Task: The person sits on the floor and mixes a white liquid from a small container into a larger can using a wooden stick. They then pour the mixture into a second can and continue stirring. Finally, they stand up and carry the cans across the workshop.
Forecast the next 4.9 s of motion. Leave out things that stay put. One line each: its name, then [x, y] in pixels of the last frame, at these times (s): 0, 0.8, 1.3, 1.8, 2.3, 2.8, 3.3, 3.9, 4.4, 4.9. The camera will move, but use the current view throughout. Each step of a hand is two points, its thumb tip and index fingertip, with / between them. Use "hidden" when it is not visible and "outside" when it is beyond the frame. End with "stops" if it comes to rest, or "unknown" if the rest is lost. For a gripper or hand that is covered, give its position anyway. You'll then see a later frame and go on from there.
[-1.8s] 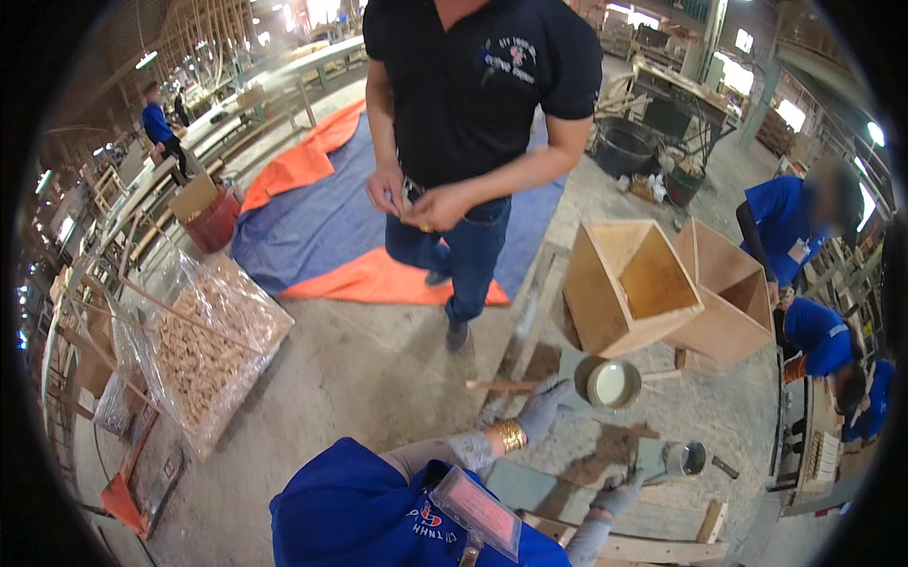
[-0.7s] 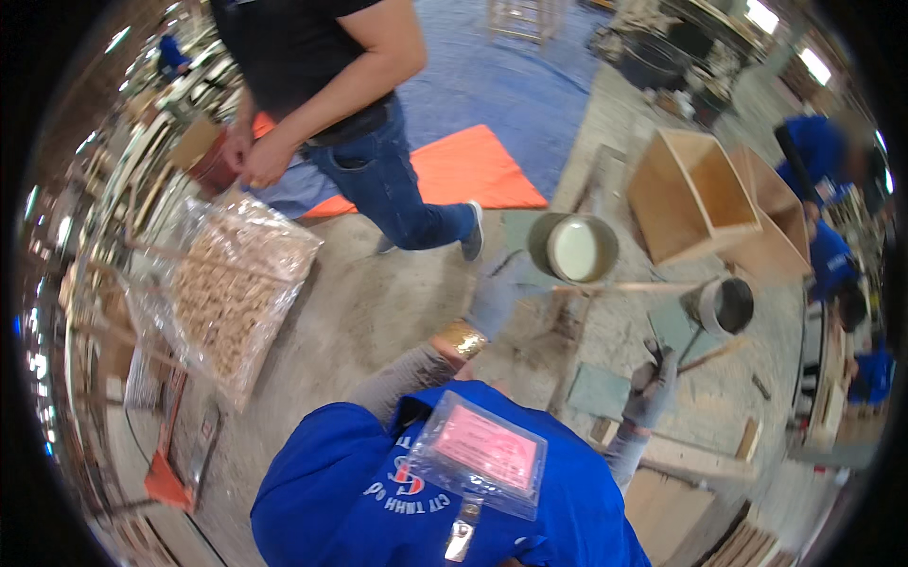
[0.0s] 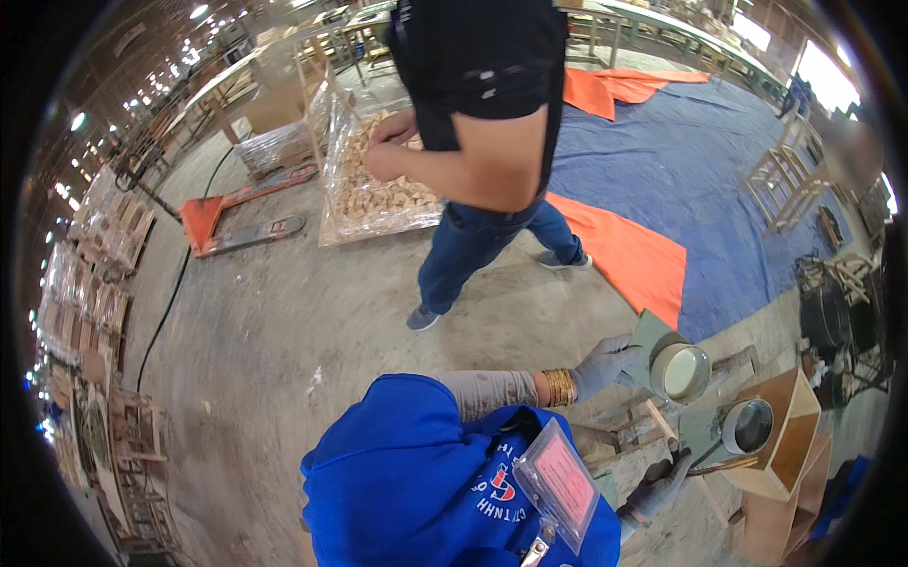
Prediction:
cup of cream liquid on green base: [677, 369] [642, 248] [679, 211] [709, 185] [755, 219] [800, 271] [824, 286] [849, 303] [834, 299] [819, 304]
cup with dark interior on green base: [742, 427] [722, 362] [740, 294] [769, 257] [791, 271] [828, 308] [847, 331] [853, 337] [843, 324] [822, 325]
thin wooden sticks: [724, 466] [717, 421] [742, 343] [776, 294] [793, 308] [823, 334] [843, 353] [851, 360] [844, 348] [821, 345]
left hand: [639, 352]/[648, 345] [605, 241]/[614, 239] [651, 198]/[657, 200] [687, 173]/[689, 177] [743, 205]/[744, 211] [792, 257]/[790, 266] [820, 274]/[817, 280] [845, 290]/[844, 294] [830, 288]/[828, 292] [816, 296]/[814, 298]
right hand: [667, 463]/[688, 451] [686, 407]/[673, 410] [712, 330]/[706, 332] [754, 278]/[748, 279] [779, 290]/[773, 289] [813, 318]/[809, 319] [840, 337]/[833, 334] [846, 348]/[844, 347] [839, 338]/[838, 337] [818, 337]/[816, 337]

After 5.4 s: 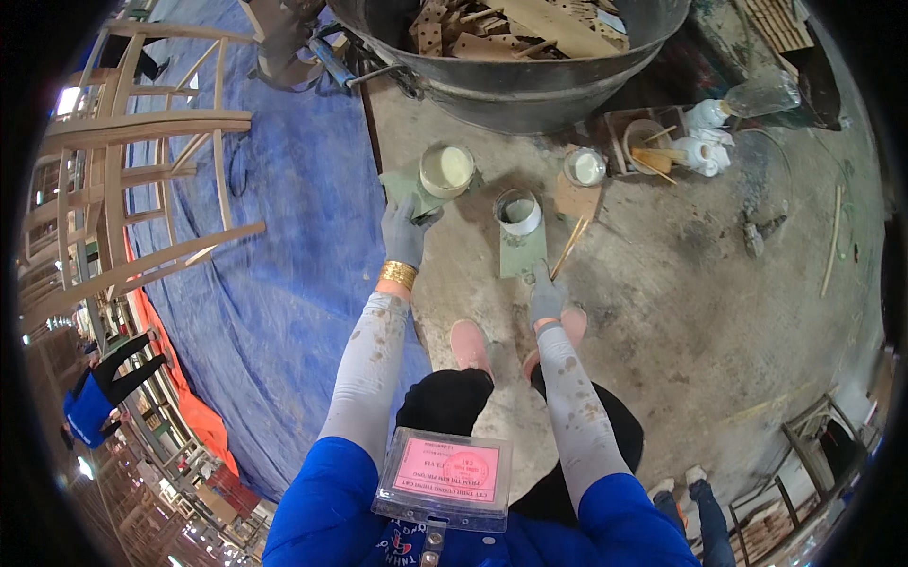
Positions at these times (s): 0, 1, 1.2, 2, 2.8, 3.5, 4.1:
cup of cream liquid on green base: [443, 172] [439, 168] [442, 166] [658, 250] [670, 250] stops
cup with dark interior on green base: [519, 217] [514, 173] stops
thin wooden sticks: [570, 245] [569, 149] [654, 132] [735, 262] [744, 161] [791, 197] [768, 267]
larger white rag: [705, 152] [705, 152] [705, 152] [705, 152] [717, 152] [741, 178] [724, 248]
smaller white rag: hidden hidden hidden hidden [718, 138] [716, 153] [725, 170]
left hand: [413, 194]/[415, 180] [424, 194]/[433, 185] [418, 191]/[425, 185] [643, 237]/[641, 236] [607, 234]/[602, 237] [649, 235]/[648, 233] [726, 226]/[726, 220]
right hand: [543, 262]/[537, 272] [587, 197]/[594, 178] [663, 204]/[670, 186] [718, 283]/[714, 283] [720, 163]/[727, 160] [767, 185]/[764, 178] [752, 280]/[746, 264]

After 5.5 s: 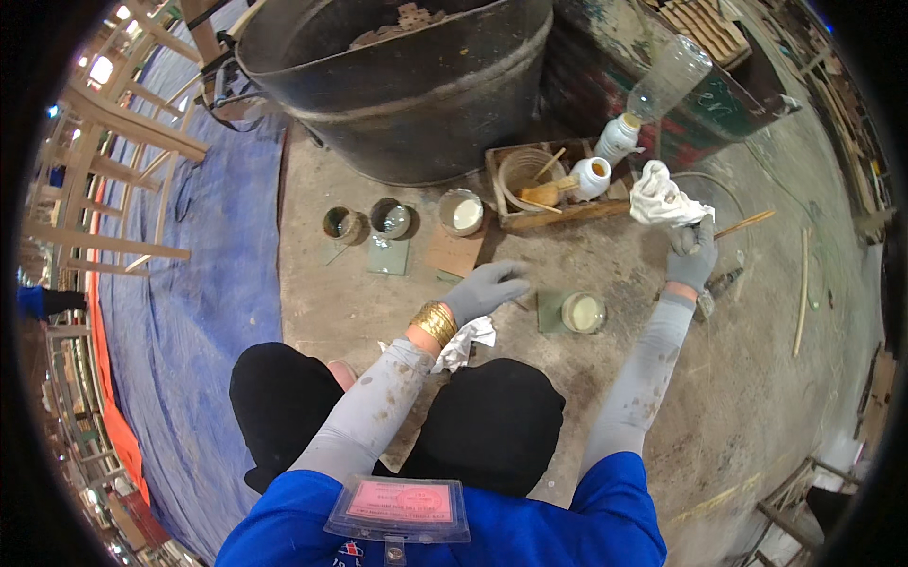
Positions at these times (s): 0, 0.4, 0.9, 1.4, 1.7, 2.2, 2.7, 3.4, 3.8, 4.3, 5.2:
thin wooden sticks: [743, 224] [639, 213] [532, 184] [557, 193] [554, 288] [553, 312] [532, 319] [537, 317] [633, 332] [766, 64] hidden
smaller white rag: [663, 198] [571, 297] [517, 275] [501, 256] [514, 256] [523, 265] [482, 252] [507, 262] [527, 251] [453, 294] [445, 347]
clear plastic bottle: [667, 79] [667, 79] [667, 79] [667, 79] [667, 79] [667, 79] [667, 79] [667, 79] [667, 79] [672, 83] [770, 245]
left hand: [530, 286]/[530, 274] [580, 275]/[604, 278] [516, 272]/[533, 273] [505, 255]/[524, 248] [542, 272]/[552, 265] [557, 275]/[554, 265] [520, 256]/[526, 252] [545, 277]/[545, 274] [561, 282]/[554, 271] [454, 306]/[463, 290] [458, 256]/[455, 248]
right hand: [706, 217]/[696, 216] [615, 276]/[608, 262] [556, 176]/[561, 178] [594, 211]/[595, 210] [568, 311]/[575, 308] [552, 322]/[557, 326] [558, 357]/[557, 360] [537, 326]/[543, 334] [625, 365]/[621, 360] [721, 77]/[729, 85] [787, 276]/[791, 264]

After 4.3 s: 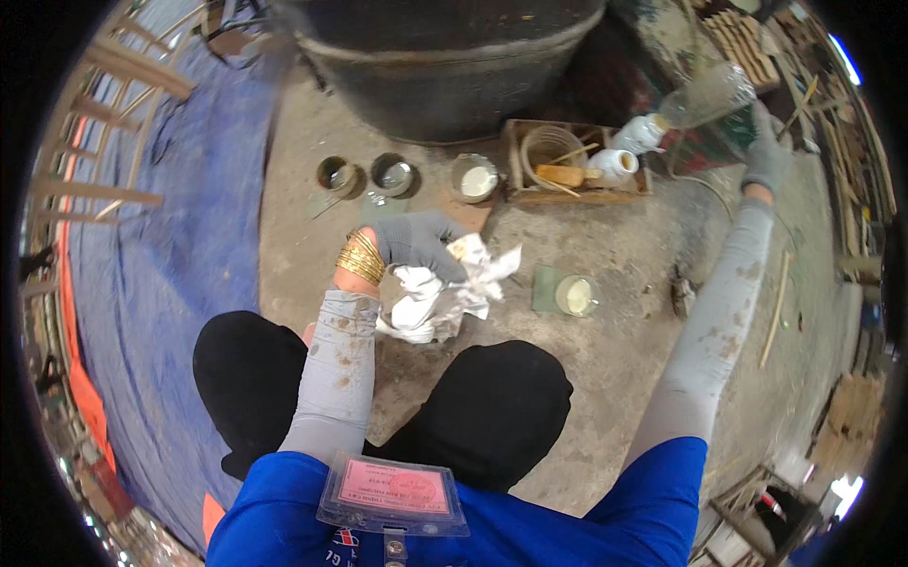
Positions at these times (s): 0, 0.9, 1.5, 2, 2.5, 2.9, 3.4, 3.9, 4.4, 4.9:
smaller white rag: [480, 269] [471, 298] stops
clear plastic bottle: [707, 96] [760, 261] [673, 344] [661, 357] [639, 370] [638, 376] [633, 371] [623, 372] [630, 367] [628, 380]
cup of white liquid on brown board: [474, 181] [480, 184] [469, 166] [560, 211] [537, 290] [515, 333] stops
thin metal hammer-like tool: [497, 260] [497, 260] [497, 260] [497, 260] [497, 260] [497, 260] [497, 260] [507, 284] [524, 150] [518, 167]
left hand: [464, 280]/[470, 262] [456, 223]/[453, 214] [455, 218]/[460, 204] [505, 253]/[510, 240] [482, 291]/[489, 283] [468, 311]/[467, 303] [500, 267]/[495, 279] [496, 254]/[491, 264] [523, 181]/[506, 179] [535, 152]/[517, 139]
right hand: [755, 106]/[758, 113] [771, 292]/[776, 282] [687, 357]/[679, 340] [669, 370]/[658, 353] [646, 384]/[629, 365] [644, 385]/[631, 368] [642, 381]/[620, 361] [638, 381]/[625, 366] [643, 378]/[617, 358] [643, 398]/[630, 378]

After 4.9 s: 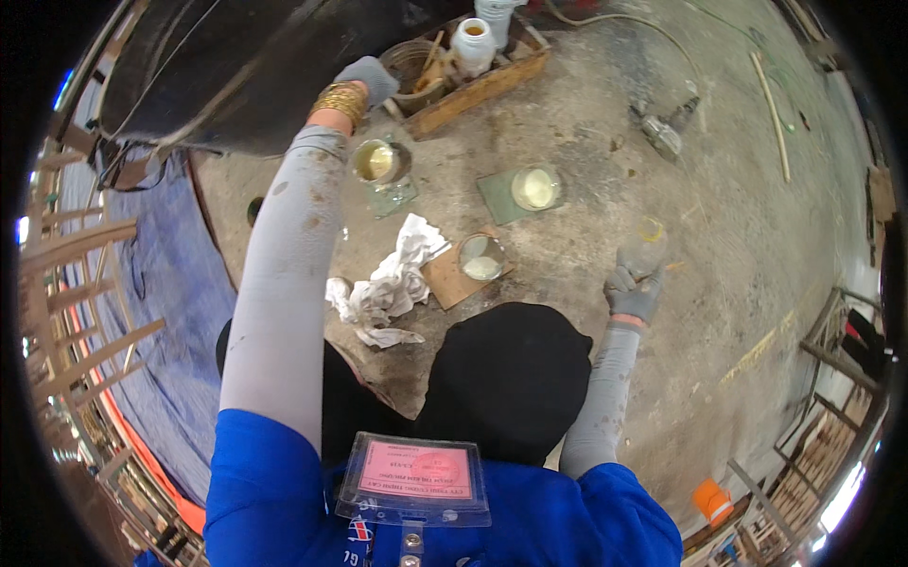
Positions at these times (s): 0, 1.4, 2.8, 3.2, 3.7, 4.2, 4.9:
cup of cream liquid on green base: [533, 189] [533, 189] [527, 187] [559, 173] [350, 146] stops
thin wooden sticks: hidden [614, 192] [600, 182] [617, 251] [564, 215] [550, 196] [550, 197]
clear plastic bottle: [644, 252] [458, 146] [450, 141] stops
left hand: [400, 84]/[380, 84] [490, 177]/[468, 139] [506, 191]/[502, 187] [533, 147]/[518, 151] [323, 124]/[329, 117] [332, 133]/[322, 129] [340, 147]/[335, 139]
right hand: [668, 265]/[645, 250] [575, 215]/[566, 208] [570, 205]/[568, 199] [588, 269]/[582, 273] [569, 258]/[569, 248] [562, 228]/[566, 217] [560, 230]/[565, 218]

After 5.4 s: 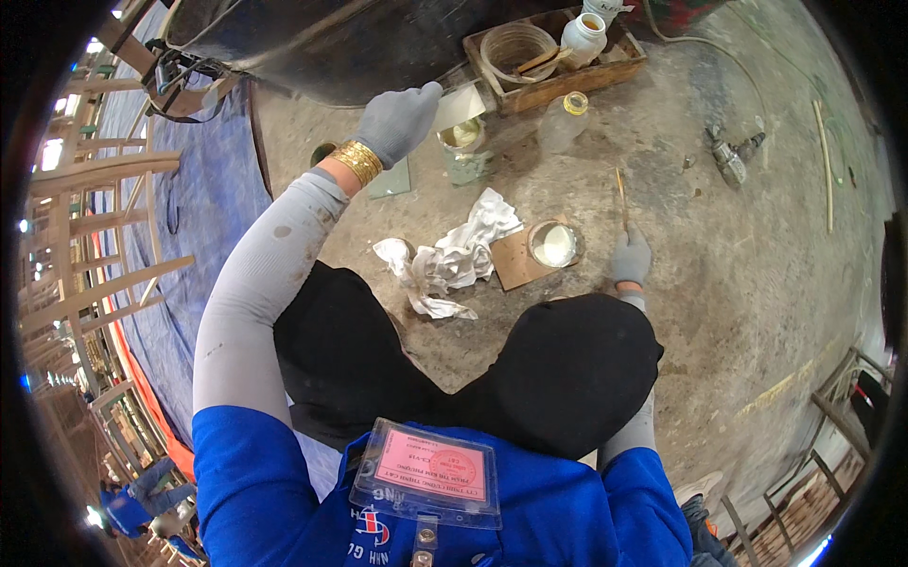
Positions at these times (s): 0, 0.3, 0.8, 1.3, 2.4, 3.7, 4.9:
cup of cream liquid on green base: [461, 105] [460, 106] [458, 106] [453, 103] [449, 104] [444, 128] [456, 131]
flat wooden spatula: [538, 61] [538, 61] [538, 61] [538, 61] [530, 52] [510, 271] [483, 281]
right hand: [622, 232]/[629, 219] [622, 233]/[629, 221] [627, 221]/[639, 209] [547, 47]/[537, 33] [543, 18]/[542, 23] [542, 287]/[542, 276] [510, 290]/[511, 297]

